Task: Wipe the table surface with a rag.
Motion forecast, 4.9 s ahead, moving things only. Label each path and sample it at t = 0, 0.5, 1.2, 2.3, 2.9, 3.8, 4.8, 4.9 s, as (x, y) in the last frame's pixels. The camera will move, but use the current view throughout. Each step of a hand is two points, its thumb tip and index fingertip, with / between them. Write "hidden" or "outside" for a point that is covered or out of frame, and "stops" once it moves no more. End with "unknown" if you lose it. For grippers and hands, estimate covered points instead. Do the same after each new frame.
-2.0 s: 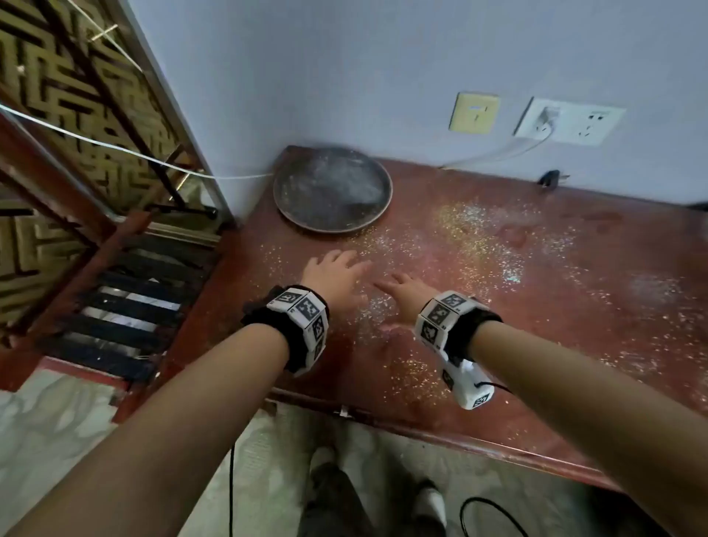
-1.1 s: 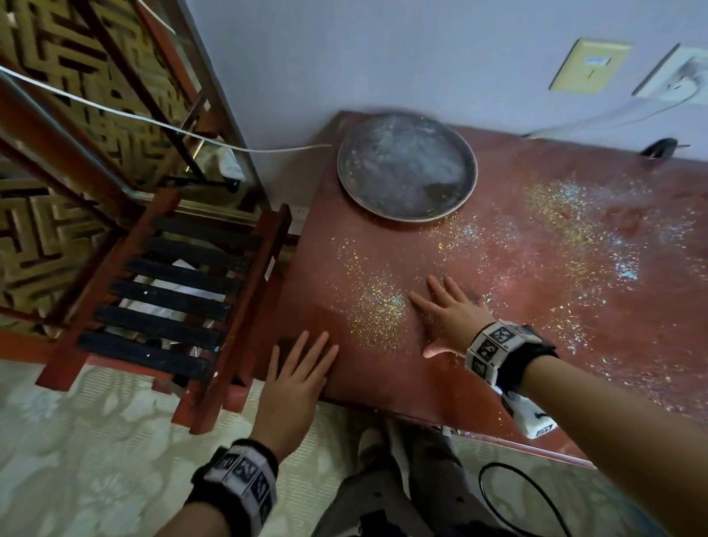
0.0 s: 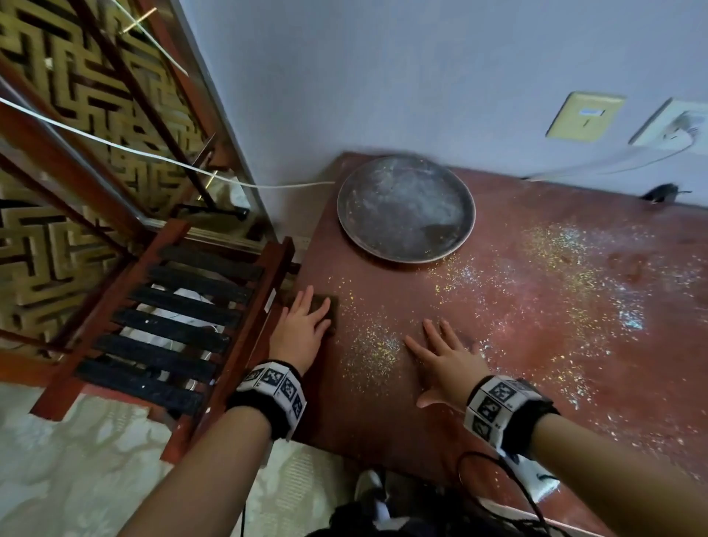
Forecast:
small dark brown rag: (313, 310) (328, 265) (336, 281) (312, 346) (301, 382) (341, 408) (377, 315) (360, 337)
left hand: (328, 316)/(329, 296) (333, 278)/(337, 260) (342, 298)/(348, 279) (314, 370)/(326, 347) (308, 401)/(318, 377) (343, 436)/(363, 407) (329, 393)/(308, 328) (331, 388)/(304, 319)
right hand: (415, 403)/(405, 333) (423, 360)/(406, 295) (425, 353)/(406, 289) (419, 364)/(407, 301) (419, 379)/(405, 312) (397, 386)/(376, 329) (392, 368)/(376, 339) (374, 385)/(357, 367)

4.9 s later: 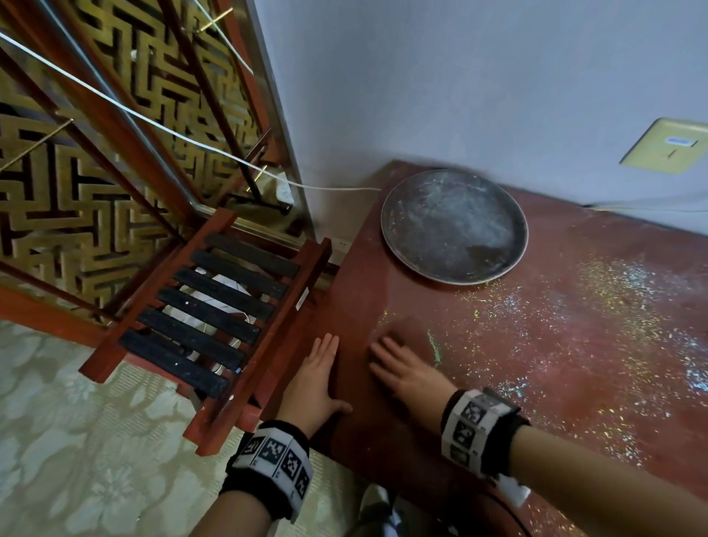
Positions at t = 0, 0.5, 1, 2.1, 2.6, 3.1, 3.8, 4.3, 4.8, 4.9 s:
small dark brown rag: (389, 354) (358, 357) (393, 287) (399, 310) (410, 315) (437, 301) (442, 311) (433, 335) (450, 343) (438, 357)
left hand: (354, 401)/(334, 327) (363, 392)/(340, 321) (367, 385)/(349, 309) (368, 388)/(353, 327) (368, 389)/(354, 328) (367, 389)/(353, 329) (367, 389)/(353, 329) (355, 395)/(360, 349) (347, 411)/(355, 366) (346, 412)/(353, 368)
right hand: (397, 405)/(382, 383) (379, 388)/(348, 362) (398, 302)/(373, 274) (413, 335)/(376, 304) (431, 337)/(388, 307) (446, 327)/(413, 290) (458, 335)/(419, 299) (456, 359)/(414, 327) (466, 367)/(428, 331) (453, 383)/(416, 343)

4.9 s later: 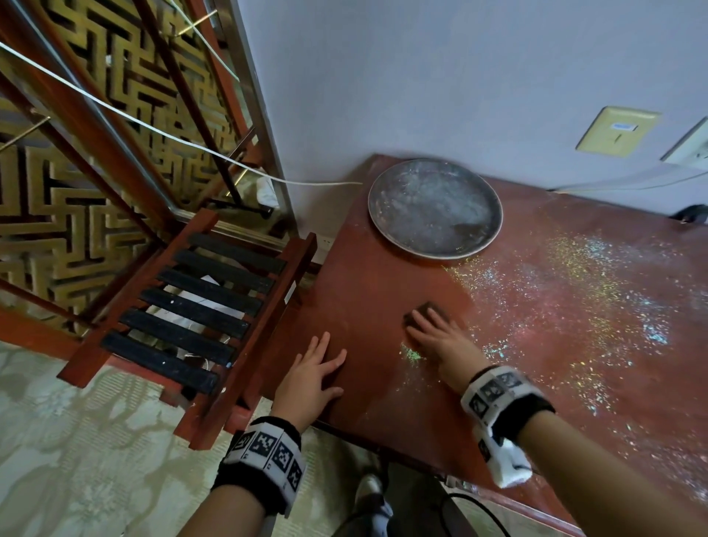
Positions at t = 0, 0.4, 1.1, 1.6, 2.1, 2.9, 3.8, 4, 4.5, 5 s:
small dark brown rag: (426, 326) (403, 352) (399, 391) (431, 368) (397, 405) (486, 302) (437, 291) (499, 266) (494, 262) (440, 291)
left hand: (343, 383)/(347, 342) (338, 387)/(345, 347) (338, 398)/(344, 357) (355, 391)/(359, 348) (370, 387)/(375, 340) (400, 354)/(406, 309) (429, 312)/(416, 258) (431, 312)/(416, 257) (431, 313)/(419, 254) (425, 319)/(419, 259)
right hand: (441, 349)/(405, 315) (418, 377)/(379, 347) (412, 416)/(376, 394) (443, 393)/(409, 367) (420, 456)/(391, 445) (494, 328)/(468, 293) (449, 318)/(430, 315) (492, 282)/(487, 256) (486, 278)/(479, 251) (449, 321)/(428, 312)

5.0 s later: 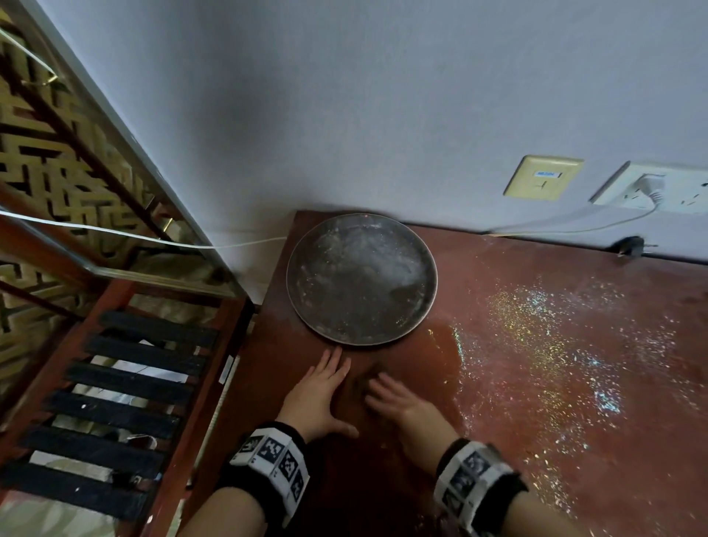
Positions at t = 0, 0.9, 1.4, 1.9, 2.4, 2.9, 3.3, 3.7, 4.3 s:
small dark brown rag: (376, 386) (343, 452) (324, 532) outside outside (332, 451) (358, 386) (364, 372) (365, 380)
left hand: (360, 429)/(349, 347) (317, 534)/(321, 422) outside/(307, 504) outside outside (250, 522)/(239, 436) (264, 437)/(272, 367) (289, 408)/(297, 340) (323, 326)/(289, 268)
right hand: (388, 428)/(365, 414) (351, 514)/(329, 479) outside/(302, 530) outside outside/(324, 527) (344, 475)/(313, 437) (365, 409)/(341, 379) (367, 387)/(346, 362) (403, 326)/(429, 269)

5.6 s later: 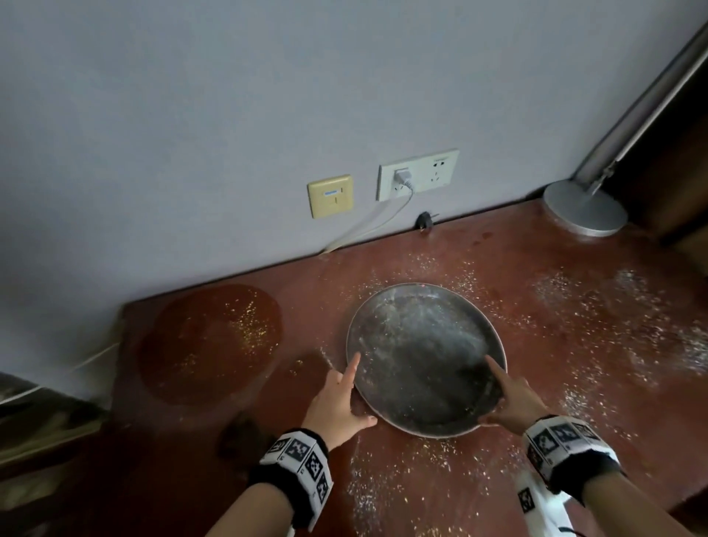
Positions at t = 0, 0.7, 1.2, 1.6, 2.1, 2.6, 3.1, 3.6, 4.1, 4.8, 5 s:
small dark brown rag: (243, 443) (230, 428) (191, 423) (154, 433) (143, 374) (125, 363) (115, 344) (144, 298) (166, 321) (210, 296) (184, 340)
round dark metal tray: (426, 360) (440, 332) stops
left hand: (379, 414)/(356, 346) (169, 448)/(159, 419) (162, 446)/(108, 416) (153, 451)/(89, 407) (133, 466)/(70, 413) (136, 442)/(78, 400) (164, 414)/(99, 368) (164, 417)/(118, 368) (163, 413)/(133, 369) (183, 398)/(138, 356) (184, 399)/(139, 358)
right hand: (479, 427)/(485, 356) (259, 463)/(245, 461) (233, 438)/(222, 460) (187, 445)/(145, 449) (175, 379)/(134, 381) (158, 372)/(117, 376) (150, 346)/(110, 353) (167, 307)/(134, 302) (197, 331)/(157, 329) (229, 312)/(199, 307) (221, 358)/(179, 346)

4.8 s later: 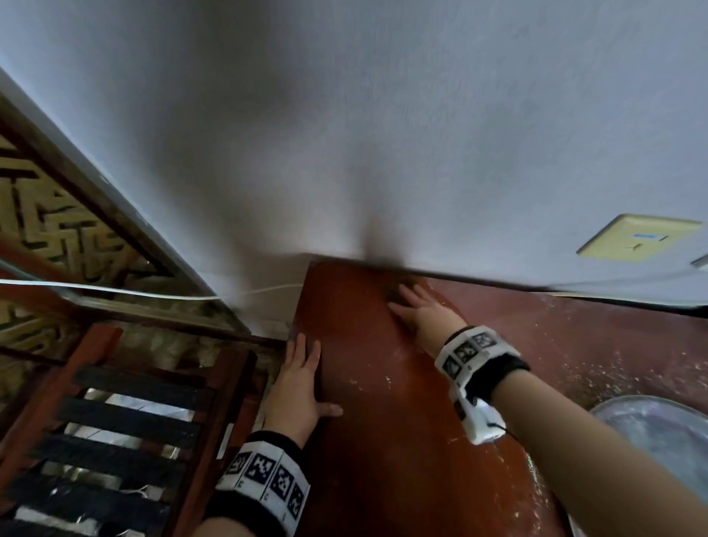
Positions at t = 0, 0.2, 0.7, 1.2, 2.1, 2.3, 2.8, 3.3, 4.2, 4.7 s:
small dark brown rag: (405, 297) (370, 343) (343, 379) (336, 422) (283, 476) outside (476, 365) (443, 323) (459, 285) (377, 337)
left hand: (345, 402)/(313, 329) (344, 403)/(313, 330) (316, 423)/(307, 339) (270, 457)/(301, 378) outside/(248, 452) outside/(227, 467) (372, 453)/(364, 387) (408, 376)/(383, 322) (409, 377)/(384, 314) (362, 402)/(329, 320)
right hand: (416, 323)/(383, 298) (397, 379)/(357, 341) (359, 412)/(328, 380) (345, 451)/(312, 417) (295, 520)/(266, 490) outside (480, 389)/(462, 347) (453, 349)/(429, 317) (452, 317)/(443, 279) (397, 355)/(367, 334)

